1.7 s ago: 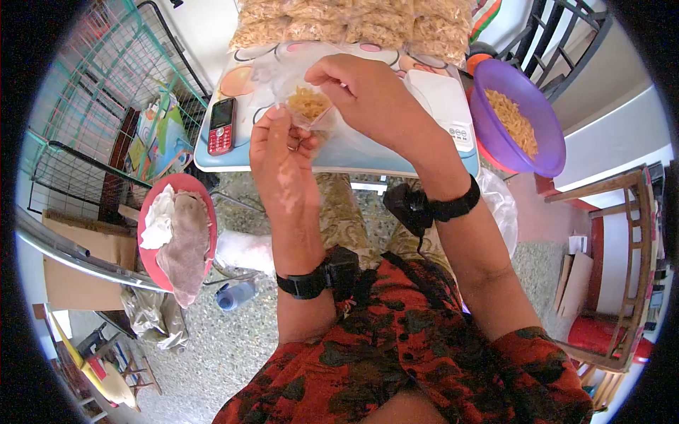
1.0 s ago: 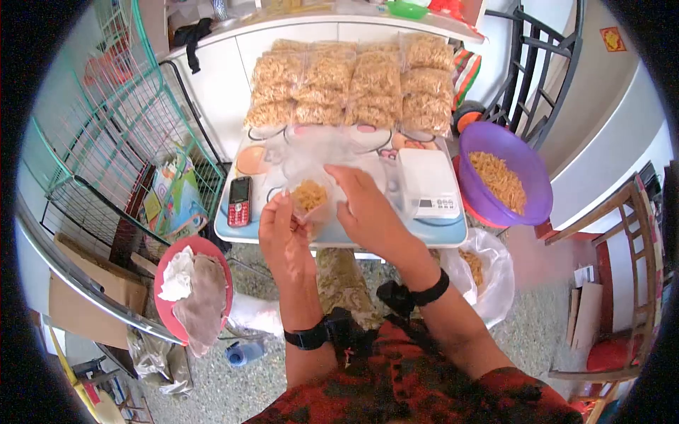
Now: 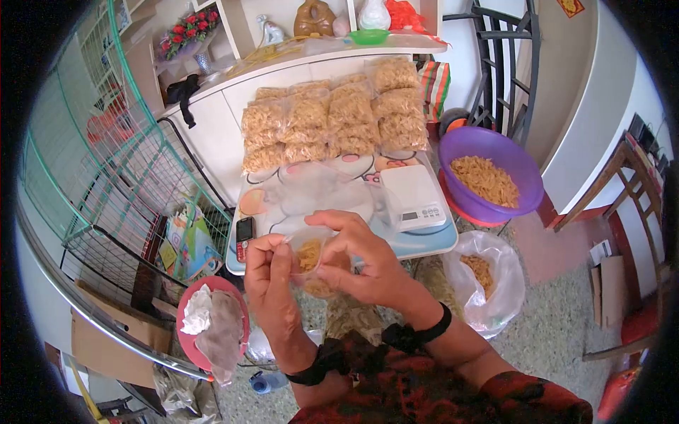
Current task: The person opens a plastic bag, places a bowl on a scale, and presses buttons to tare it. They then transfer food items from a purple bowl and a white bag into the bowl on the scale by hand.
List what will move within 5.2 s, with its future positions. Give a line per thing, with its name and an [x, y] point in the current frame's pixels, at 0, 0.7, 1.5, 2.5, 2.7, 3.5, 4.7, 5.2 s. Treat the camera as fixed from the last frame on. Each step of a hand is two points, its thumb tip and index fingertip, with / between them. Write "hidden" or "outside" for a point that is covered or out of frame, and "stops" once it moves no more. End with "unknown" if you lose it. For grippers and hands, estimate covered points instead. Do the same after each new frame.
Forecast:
clear zip bag of dried yellow strips: [311, 265] [354, 290] [372, 261] [362, 279] [366, 281] [365, 269] [367, 247] [381, 230]
left hand: [280, 244]/[283, 242] [331, 244]/[329, 232] [325, 242]/[314, 217] [332, 243]/[323, 241] [341, 245]/[330, 234] [341, 246]/[336, 248] [372, 242]/[360, 224] [371, 252]/[354, 229]
right hand: [322, 271]/[327, 257] [353, 252]/[356, 243] [384, 235]/[386, 235] [372, 248]/[370, 232] [375, 252]/[372, 244] [377, 256]/[378, 239] [377, 260]/[374, 226] [375, 272]/[363, 235]

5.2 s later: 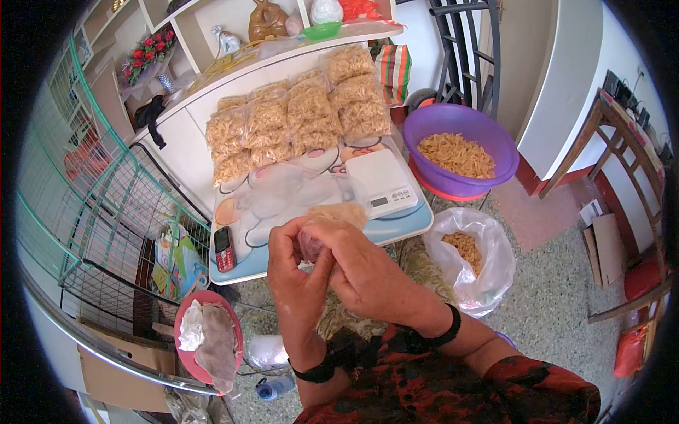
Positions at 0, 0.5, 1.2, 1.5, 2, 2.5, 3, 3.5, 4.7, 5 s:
clear zip bag of dried yellow strips: [334, 219] [334, 222] [328, 233] [337, 221] [338, 225] [340, 234] [330, 240] [346, 228] [328, 232] [340, 227]
left hand: [330, 243]/[308, 222] [310, 237]/[304, 231] [269, 222]/[273, 209] [282, 217]/[287, 200] [339, 208]/[287, 171] [319, 210]/[302, 194] [268, 203]/[281, 201] [326, 205]/[310, 184] [286, 191]/[288, 185] [322, 202]/[305, 185]
right hand: [335, 263]/[312, 227] [328, 267]/[308, 228] [333, 276]/[351, 198] [347, 250]/[360, 190] [360, 241]/[352, 200] [362, 233]/[344, 208] [351, 236]/[337, 213] [374, 215]/[345, 205] [336, 260]/[336, 200] [338, 254]/[346, 201]

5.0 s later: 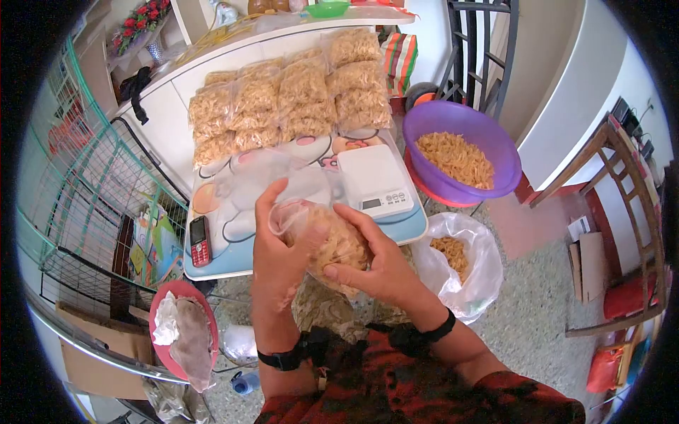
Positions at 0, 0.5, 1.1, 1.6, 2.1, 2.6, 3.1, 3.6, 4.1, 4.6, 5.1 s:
clear zip bag of dried yellow strips: [331, 242] [317, 230] [315, 213] [315, 219] [304, 213] [352, 166] [371, 51] [337, 50] stops
left hand: [313, 214]/[292, 187] [280, 189]/[294, 189] [329, 203]/[297, 168] [279, 185]/[286, 180] [246, 187]/[270, 167] [249, 179]/[267, 157] [297, 208]/[289, 197] [289, 194]/[284, 183] [286, 198]/[280, 186] [274, 214]/[263, 200] [278, 220]/[265, 207]
right hand: [327, 274]/[339, 209] [329, 269]/[332, 204] [329, 243]/[339, 202] [329, 245]/[339, 203] [320, 251]/[333, 187] [356, 190]/[354, 158] [377, 67]/[382, 47] [356, 63]/[345, 43] [357, 69]/[342, 52] [356, 64]/[340, 47] [358, 69]/[345, 49]

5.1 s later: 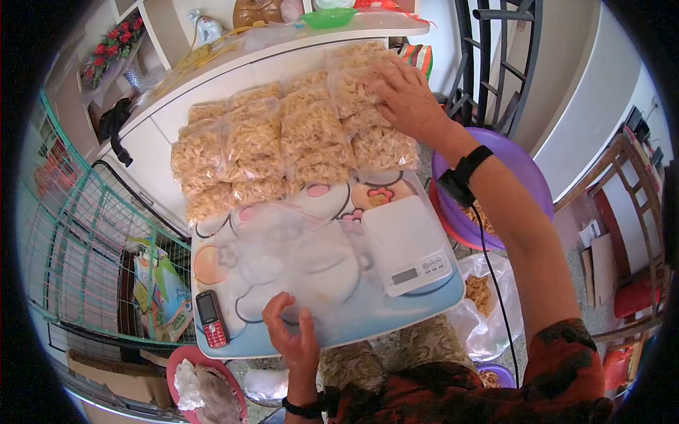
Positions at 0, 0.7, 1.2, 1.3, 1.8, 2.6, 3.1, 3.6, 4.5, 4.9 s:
clear zip bag of dried yellow strips: [356, 87] [365, 86] [360, 91] [358, 90] [372, 89] stops
right hand: [383, 104]/[367, 78] [401, 111]/[389, 90] [383, 127]/[371, 94] [382, 127]/[370, 93] [461, 312]/[453, 290] unknown

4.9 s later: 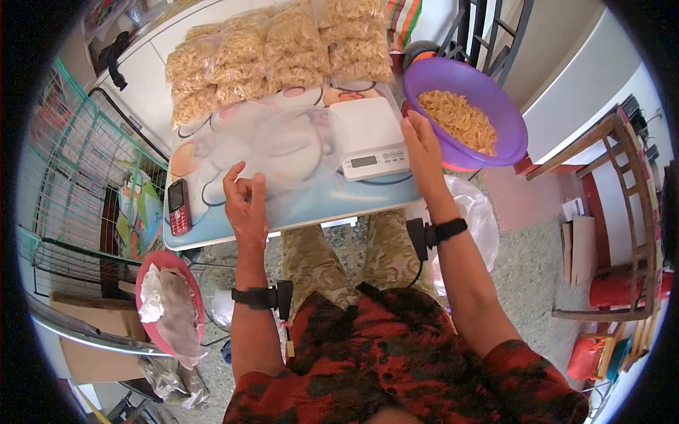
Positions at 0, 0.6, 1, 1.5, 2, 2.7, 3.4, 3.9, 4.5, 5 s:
clear plastic bowl: [294, 152] [298, 150] [276, 141] [279, 129] [363, 118] [364, 113] [364, 113] [364, 113] [363, 114] [360, 119]
left hand: [258, 177]/[244, 165] [292, 190]/[273, 165] [266, 180]/[255, 168] [262, 167]/[252, 155] [351, 149]/[343, 131] [312, 181]/[306, 160] [312, 169]/[307, 154] [323, 154]/[311, 133] [337, 137]/[338, 123] [331, 145]/[331, 132]
right hand: [407, 122]/[408, 115] [373, 118]/[375, 102] [373, 127]/[378, 110] [389, 118]/[387, 108] [409, 112]/[403, 101] [402, 117]/[400, 105] [397, 120]/[395, 108] stops

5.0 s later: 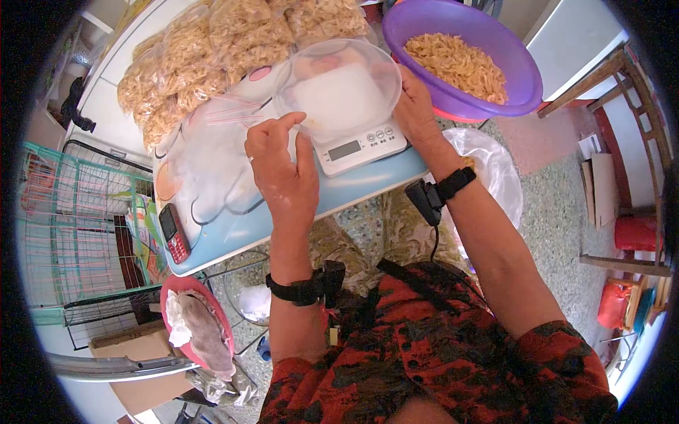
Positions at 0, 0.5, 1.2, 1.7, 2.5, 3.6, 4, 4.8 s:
clear plastic bowl: [337, 88] [331, 86] [259, 99] stops
left hand: [303, 135]/[299, 119] [305, 133]/[296, 120] [261, 149]/[252, 148] stops
right hand: [382, 79]/[375, 69] [385, 78]/[377, 70] [386, 78]/[375, 71] [388, 82]/[381, 72] [400, 138]/[392, 134] [403, 142]/[394, 136] [401, 145]/[385, 136] [404, 137]/[393, 120]

